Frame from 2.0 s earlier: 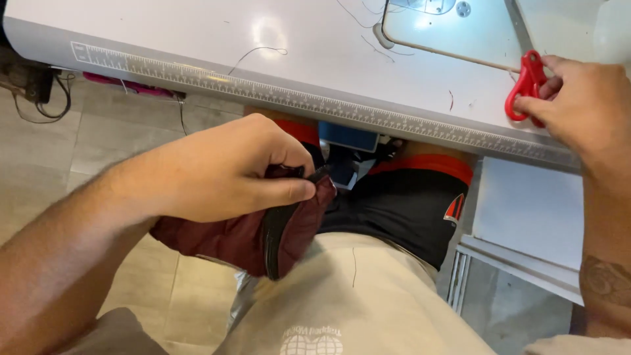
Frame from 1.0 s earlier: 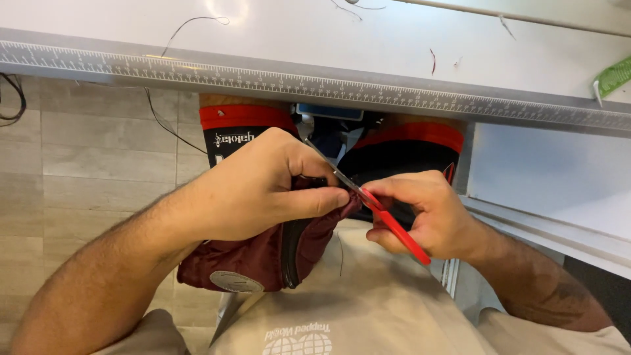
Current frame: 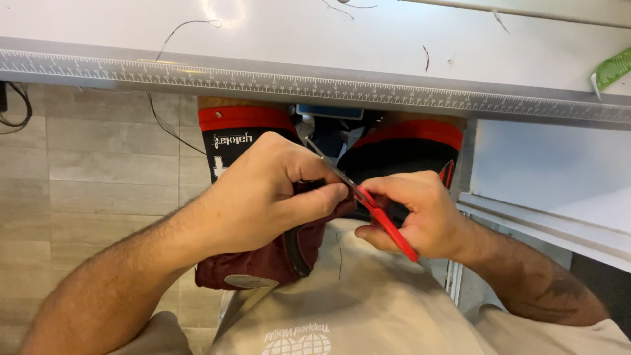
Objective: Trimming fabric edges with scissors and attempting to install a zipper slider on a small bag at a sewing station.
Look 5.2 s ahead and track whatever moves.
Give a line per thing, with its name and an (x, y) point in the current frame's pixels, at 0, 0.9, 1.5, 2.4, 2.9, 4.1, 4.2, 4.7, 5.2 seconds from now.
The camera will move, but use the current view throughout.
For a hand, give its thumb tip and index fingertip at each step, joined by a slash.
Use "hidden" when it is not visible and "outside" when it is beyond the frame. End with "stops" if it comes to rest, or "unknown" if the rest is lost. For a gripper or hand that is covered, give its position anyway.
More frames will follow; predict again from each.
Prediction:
red-handled scissors: (362, 194) (441, 95) (495, 26) stops
small maroon bag with black lining: (268, 256) (264, 249) (262, 259) (188, 294) (213, 243) (185, 184) (192, 175) (196, 177) (185, 179)
metal zipper slider: hidden hidden hidden (346, 154) hidden hidden (332, 191) (329, 192) (326, 200)
left hand: (345, 191)/(334, 213) (328, 183)/(311, 212) (327, 198)/(316, 212) (246, 261)/(230, 254) (284, 337)/(296, 315) (277, 210)/(278, 209) (282, 205)/(284, 199) (299, 213)/(286, 209) (296, 209)/(281, 212)
right hand: (354, 235)/(361, 196) (417, 146)/(452, 85) (410, 116)/(396, 115) (346, 155)/(336, 137) (356, 274)/(339, 287) (343, 227)/(345, 234) (343, 203)/(339, 195) (333, 193)/(332, 181) (331, 196)/(323, 195)

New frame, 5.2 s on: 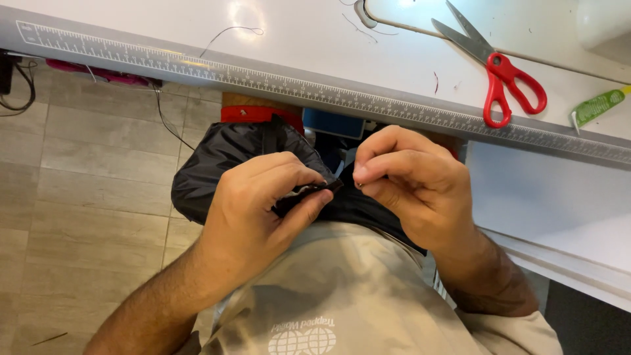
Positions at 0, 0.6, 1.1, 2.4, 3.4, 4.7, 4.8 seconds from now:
small maroon bag with black lining: (237, 153) (226, 158) (223, 160) (222, 162) (231, 157) (252, 134) (251, 132)
metal zipper slider: (358, 183) (350, 189) (344, 186) (328, 192) (324, 193) (314, 194) (312, 196)
left hand: (329, 191)/(316, 191) (330, 190)/(318, 188) (329, 192)/(317, 194) (324, 192)/(312, 194) (320, 191)/(307, 196) (296, 193)/(292, 204) (296, 194)/(289, 205)
right hand: (363, 181)/(357, 178) (350, 190)/(356, 186) (343, 187)/(349, 184) (329, 191)/(332, 187) (327, 195)/(328, 190) (316, 186)/(314, 187) (313, 189)/(312, 188)

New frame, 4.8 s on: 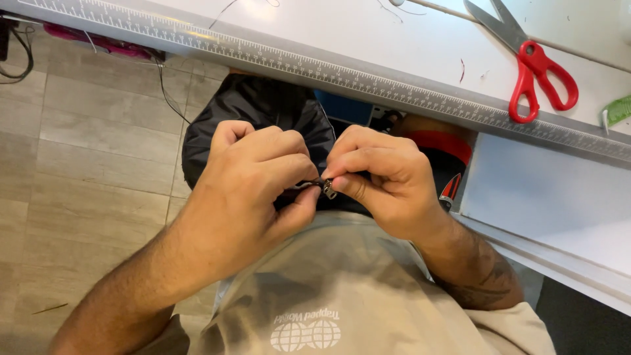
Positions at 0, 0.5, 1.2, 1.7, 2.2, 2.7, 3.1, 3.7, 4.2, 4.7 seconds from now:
metal zipper slider: (327, 186) (322, 193) (319, 194) (319, 187) (318, 193) (317, 188) (317, 185) (321, 177) (315, 187) (314, 189)
left hand: (310, 183)/(303, 195) (310, 189)/(298, 199) (310, 191)/(296, 201) (311, 183)/(300, 192) (308, 194)/(294, 200) (307, 178)/(297, 190) (303, 189)/(308, 160) (301, 180)/(306, 153) (295, 185)/(305, 166) (302, 182)/(299, 174)
right hand: (330, 179)/(328, 178) (323, 184)/(319, 185) (319, 181)/(317, 186) (322, 176)/(320, 180) (317, 182)/(315, 185) (320, 174)/(319, 179) (319, 170)/(320, 178) (323, 162)/(321, 171) (314, 175)/(313, 178) (313, 178)/(314, 181)

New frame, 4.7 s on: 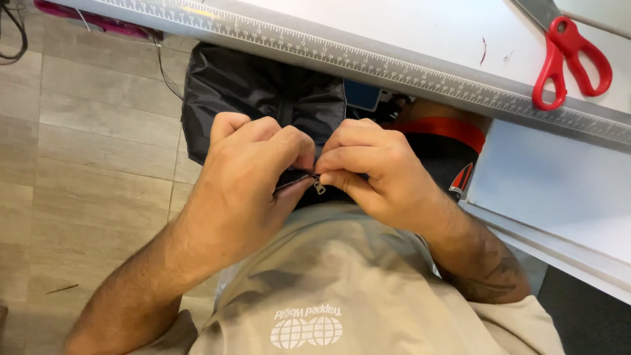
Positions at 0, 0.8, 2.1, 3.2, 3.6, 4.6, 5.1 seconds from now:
metal zipper slider: (318, 184) (311, 175) hidden (317, 162) (317, 162) (317, 167) (315, 161)
left hand: (305, 176)/(303, 169) (290, 168)/(300, 158) (294, 178)/(299, 169) (314, 171)/(296, 143) (305, 162)/(306, 164) (306, 170)/(306, 176) (310, 161)/(306, 167)
right hand: (317, 173)/(318, 175) (302, 204)/(314, 168) (309, 171)/(313, 175) (321, 153)/(321, 158) (321, 155)/(321, 157) (323, 159)/(318, 163) (321, 153)/(320, 158)

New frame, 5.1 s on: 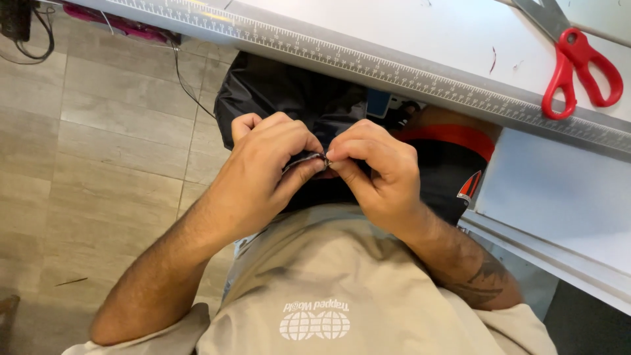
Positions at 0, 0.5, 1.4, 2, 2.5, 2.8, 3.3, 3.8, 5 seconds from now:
small maroon bag with black lining: (291, 102) (293, 103) (288, 91) (291, 100) (292, 100) (290, 103) (296, 155) (298, 193) (245, 149)
metal zipper slider: (326, 162) (326, 161) (326, 164) (323, 169) (326, 161) (324, 160) (335, 158) hidden (339, 176)
left hand: (321, 162)/(317, 168) (307, 164)/(318, 165) (310, 172)/(304, 144) (309, 173)/(303, 154) (312, 161)/(310, 152) (310, 159)/(303, 160) (304, 161)/(316, 144) (347, 145)/(351, 141) (338, 189)/(331, 167)
right hand: (333, 154)/(332, 159) (332, 153)/(331, 157) (330, 154)/(329, 160) (327, 162)/(326, 169) (331, 159)/(332, 163) (337, 161)/(330, 168) (332, 160)/(342, 155) (350, 146)/(356, 135) (339, 179)/(343, 176)

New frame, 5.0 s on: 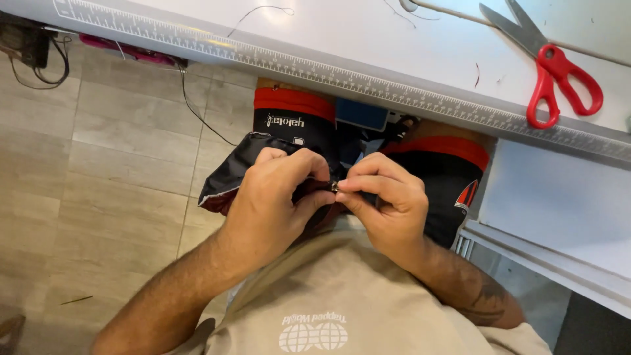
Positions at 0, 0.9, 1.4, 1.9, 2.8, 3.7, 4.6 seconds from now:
small maroon bag with black lining: (246, 163) (256, 162) (265, 159) (271, 162) (278, 164) (275, 166) (280, 174)
metal zipper slider: (334, 186) (334, 197) (329, 203) (329, 211) (326, 220) (321, 216) (324, 215)
left hand: (334, 199)/(327, 178) (322, 201)/(319, 193) (322, 196)/(310, 204) (312, 208)/(325, 196) (309, 219)/(338, 197) (309, 212)/(323, 217) (317, 209)/(325, 200)
right hand: (334, 189)/(338, 186) (336, 196)/(343, 193) (333, 204)/(333, 204) (331, 214)/(338, 210) (332, 216)/(331, 219) (334, 213)/(325, 221) (327, 212)/(326, 224)

